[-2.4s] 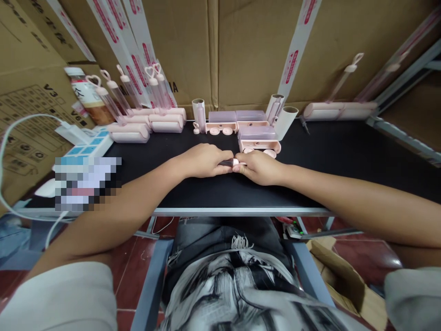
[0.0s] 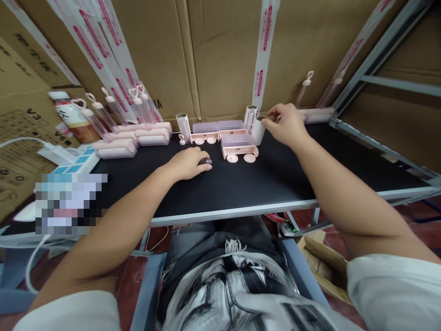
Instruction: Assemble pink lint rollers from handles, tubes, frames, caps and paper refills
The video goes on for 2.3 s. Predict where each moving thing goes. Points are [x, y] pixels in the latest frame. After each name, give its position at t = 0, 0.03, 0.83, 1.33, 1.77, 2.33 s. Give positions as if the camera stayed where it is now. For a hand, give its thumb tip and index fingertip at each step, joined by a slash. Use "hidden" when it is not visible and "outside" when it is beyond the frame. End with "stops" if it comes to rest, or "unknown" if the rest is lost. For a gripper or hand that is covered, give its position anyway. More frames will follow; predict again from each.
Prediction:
white paper refill roll: [258, 131] [258, 132] [202, 136] [201, 140] [207, 148] [212, 164]
round pink end cap: [232, 158] [232, 158] [232, 158] [230, 163] [228, 168] [234, 142]
left hand: [209, 166]/[208, 160] [209, 166]/[208, 160] [207, 139]/[195, 132] [206, 138]/[195, 134] [219, 150]/[202, 143] [222, 168]/[217, 156]
right hand: [261, 122]/[264, 118] [261, 123]/[264, 120] [230, 150]/[234, 149] [232, 171]/[229, 164] [231, 174]/[238, 172] [231, 151]/[242, 150]

